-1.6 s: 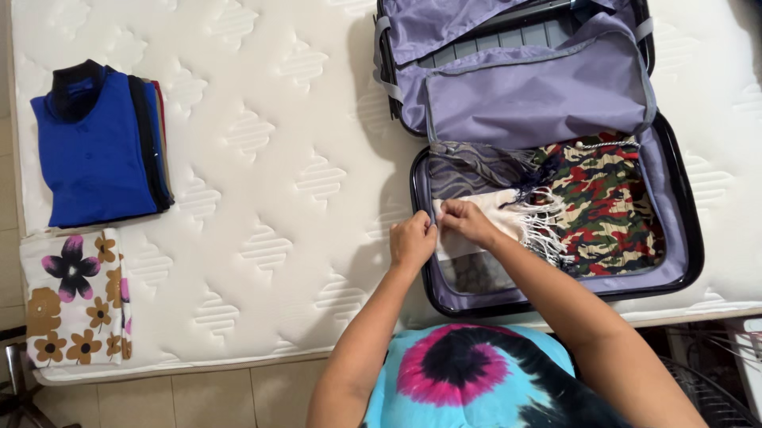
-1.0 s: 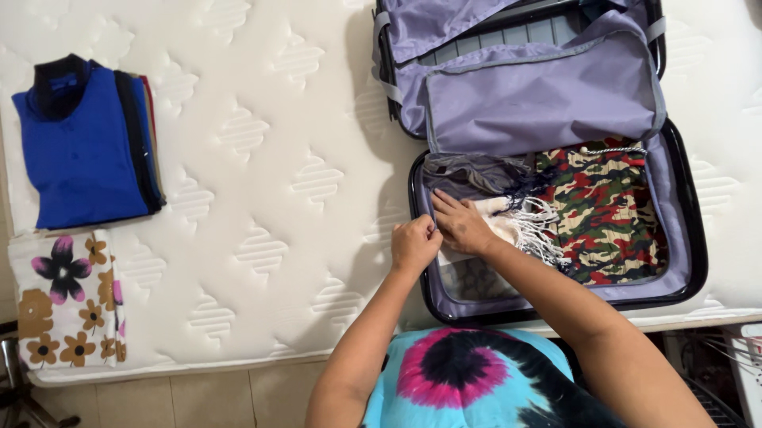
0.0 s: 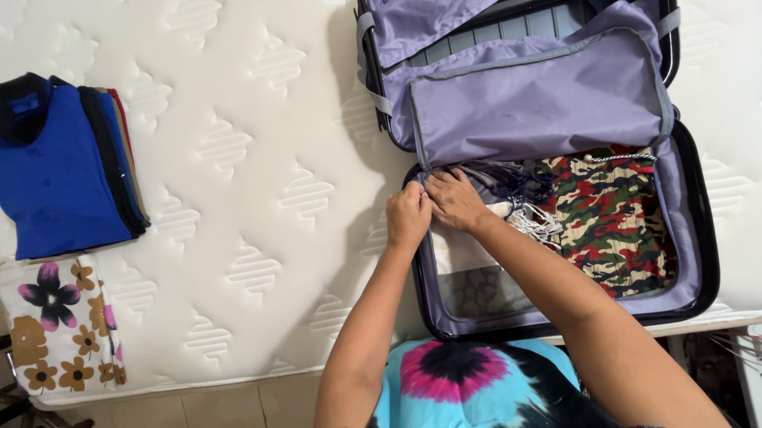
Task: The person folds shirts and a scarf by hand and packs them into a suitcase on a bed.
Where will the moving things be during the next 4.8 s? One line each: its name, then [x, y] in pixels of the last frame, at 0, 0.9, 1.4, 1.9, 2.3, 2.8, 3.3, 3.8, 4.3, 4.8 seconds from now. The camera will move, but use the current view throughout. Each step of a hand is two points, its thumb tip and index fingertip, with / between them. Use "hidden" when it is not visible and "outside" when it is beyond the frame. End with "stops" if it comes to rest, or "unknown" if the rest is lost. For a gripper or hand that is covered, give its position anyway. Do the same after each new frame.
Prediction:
left hand: [426, 194]/[422, 193] [440, 150]/[432, 152] [432, 160]/[424, 163] [430, 176]/[423, 164] [460, 226]/[459, 189] [459, 227]/[453, 187] [457, 224]/[448, 184] [456, 224]/[448, 185] [470, 232]/[449, 193] [478, 278]/[460, 220]
right hand: [427, 202]/[424, 186] [434, 216]/[427, 192] [458, 186]/[458, 173] [498, 187]/[488, 157] [527, 196]/[528, 193] [522, 192]/[525, 191] [490, 255]/[486, 209] [489, 214]/[506, 177] [493, 241]/[498, 193] [536, 250]/[521, 225]

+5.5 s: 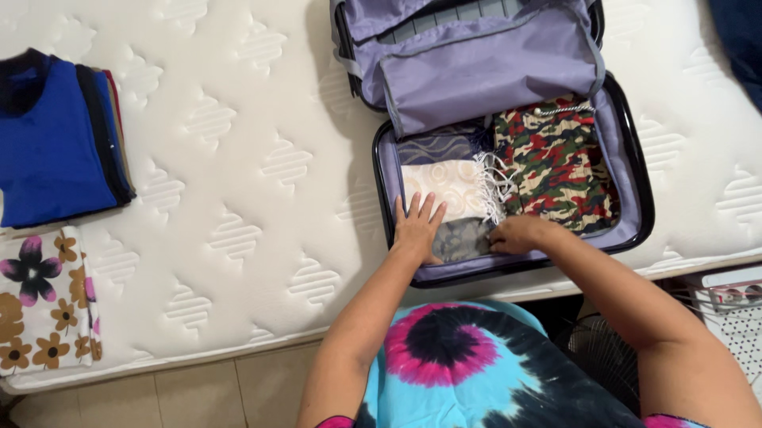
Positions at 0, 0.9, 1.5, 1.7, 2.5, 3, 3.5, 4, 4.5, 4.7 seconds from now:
left hand: [438, 268]/[444, 202] [414, 251]/[440, 206] [427, 245]/[412, 177] [425, 249]/[414, 174] [429, 267]/[425, 207] [372, 262]/[344, 227] [295, 334]/[260, 319] [234, 395]/[205, 391] outside outside
right hand: [494, 249]/[495, 244] [489, 255]/[500, 257] [454, 192]/[453, 160] [447, 183]/[445, 150] [473, 203]/[466, 175] [427, 215]/[428, 207] [334, 292]/[332, 283] [255, 333]/[245, 327] [147, 373]/[138, 367] [119, 380]/[110, 375]

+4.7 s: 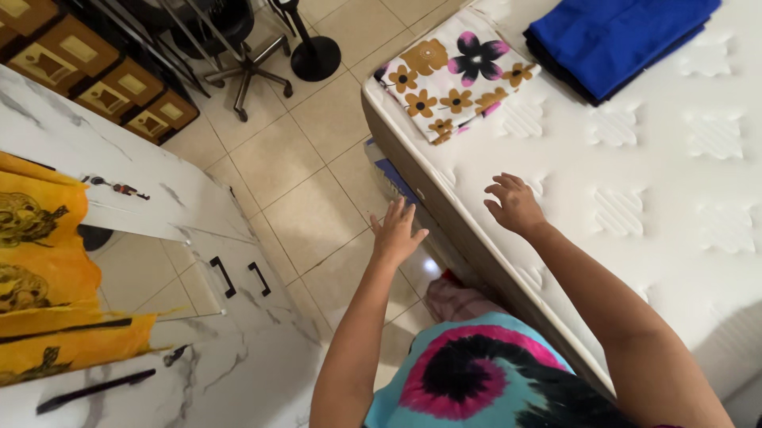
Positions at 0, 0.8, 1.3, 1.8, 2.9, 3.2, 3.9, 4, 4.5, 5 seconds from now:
white floral scarf with fringe: [455, 74] [444, 70] [447, 74] [453, 74] [454, 92] [443, 103] [447, 102] [448, 106] [477, 87] [475, 131]
left hand: [425, 233]/[410, 205] [399, 149]/[403, 129] [402, 135]/[406, 117] [413, 96]/[421, 86] [432, 87]/[430, 84] [426, 85]/[428, 77] [423, 38]/[419, 31] [425, 36]/[419, 31] [395, 44]/[401, 35] [444, 64]/[453, 50]
right hand: [489, 202]/[488, 191] [433, 139]/[427, 122] [429, 127]/[432, 126] [435, 103]/[439, 109] [458, 88]/[458, 87] [465, 37]/[461, 40] [491, 28]/[517, 30] [467, 64]/[502, 46] [555, 36]/[556, 22] [456, 106]/[480, 59]

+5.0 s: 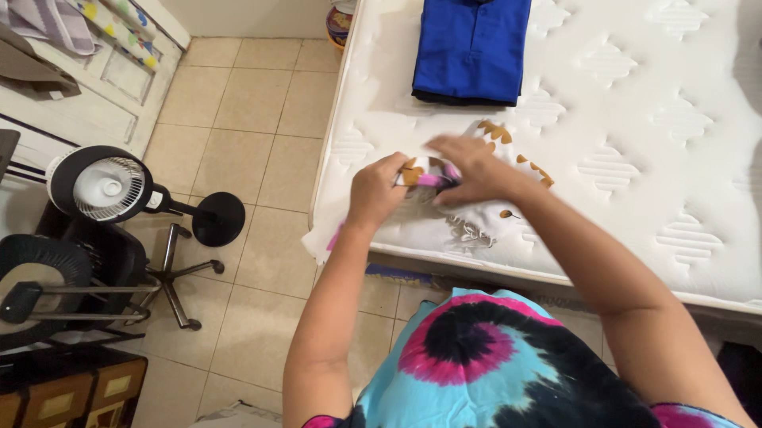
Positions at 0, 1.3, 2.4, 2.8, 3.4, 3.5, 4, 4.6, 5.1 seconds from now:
white floral scarf with fringe: [452, 196] [458, 186] [485, 165] [535, 161] [737, 173] outside [645, 211] outside [682, 104]
left hand: [410, 178]/[408, 163] [415, 178]/[421, 181] [424, 194]/[426, 187] [446, 165]/[447, 168] [661, 148]/[701, 135] [689, 144]/[721, 131] [601, 181]/[595, 175] outside [576, 221]/[599, 213]
right hand: [444, 201]/[433, 151] [460, 146]/[451, 155] [535, 124]/[526, 134] [659, 106]/[635, 108] outside outside [742, 242]/[743, 229] outside [702, 243]/[706, 227]

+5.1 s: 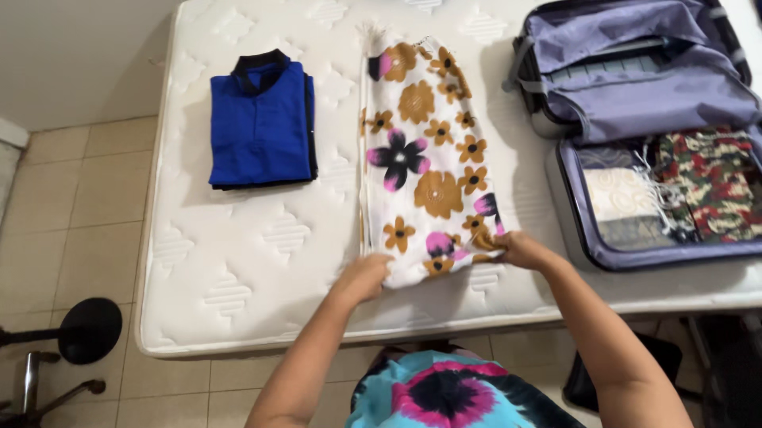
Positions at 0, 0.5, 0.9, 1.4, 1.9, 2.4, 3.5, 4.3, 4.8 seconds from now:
white floral scarf with fringe: [426, 160] [429, 198] [435, 168] [423, 154] [429, 186] [430, 188] [433, 166] [424, 146] [418, 148]
left hand: [377, 277]/[393, 264] [386, 347]/[390, 332] [377, 192]/[374, 175] [378, 214]/[367, 218] [378, 253]/[364, 251] [381, 194]/[376, 178] [392, 174]/[389, 168] [415, 149]/[404, 128] [399, 186]/[385, 165]
right hand: [490, 261]/[490, 246] [515, 314]/[499, 296] [507, 195]/[503, 178] [489, 197]/[498, 205] [506, 245]/[515, 253] [482, 175]/[482, 164] [490, 155]/[484, 157] [430, 147]/[438, 118] [460, 173]/[471, 152]

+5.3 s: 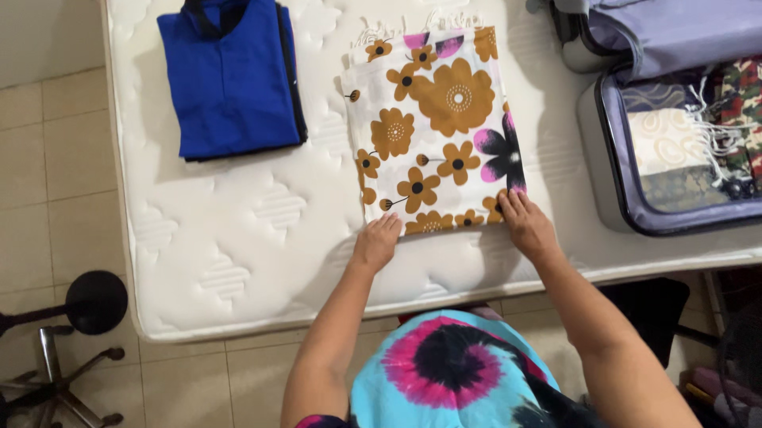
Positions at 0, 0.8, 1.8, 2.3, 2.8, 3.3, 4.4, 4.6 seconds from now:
white floral scarf with fringe: [433, 133] [446, 191] [433, 175] [433, 176] [430, 147] [439, 149] [631, 141] outside
left hand: [393, 230]/[400, 221] [391, 180]/[381, 178] [407, 169]/[390, 142] [375, 179]/[361, 174] [393, 123]/[346, 103] [420, 191]/[417, 191] [670, 87]/[652, 76] outside
right hand: [511, 215]/[502, 194] [530, 163]/[532, 162] [443, 150]/[447, 118] [449, 154]/[456, 147] [480, 160]/[485, 154] [436, 224]/[437, 187] [712, 196]/[690, 180] outside

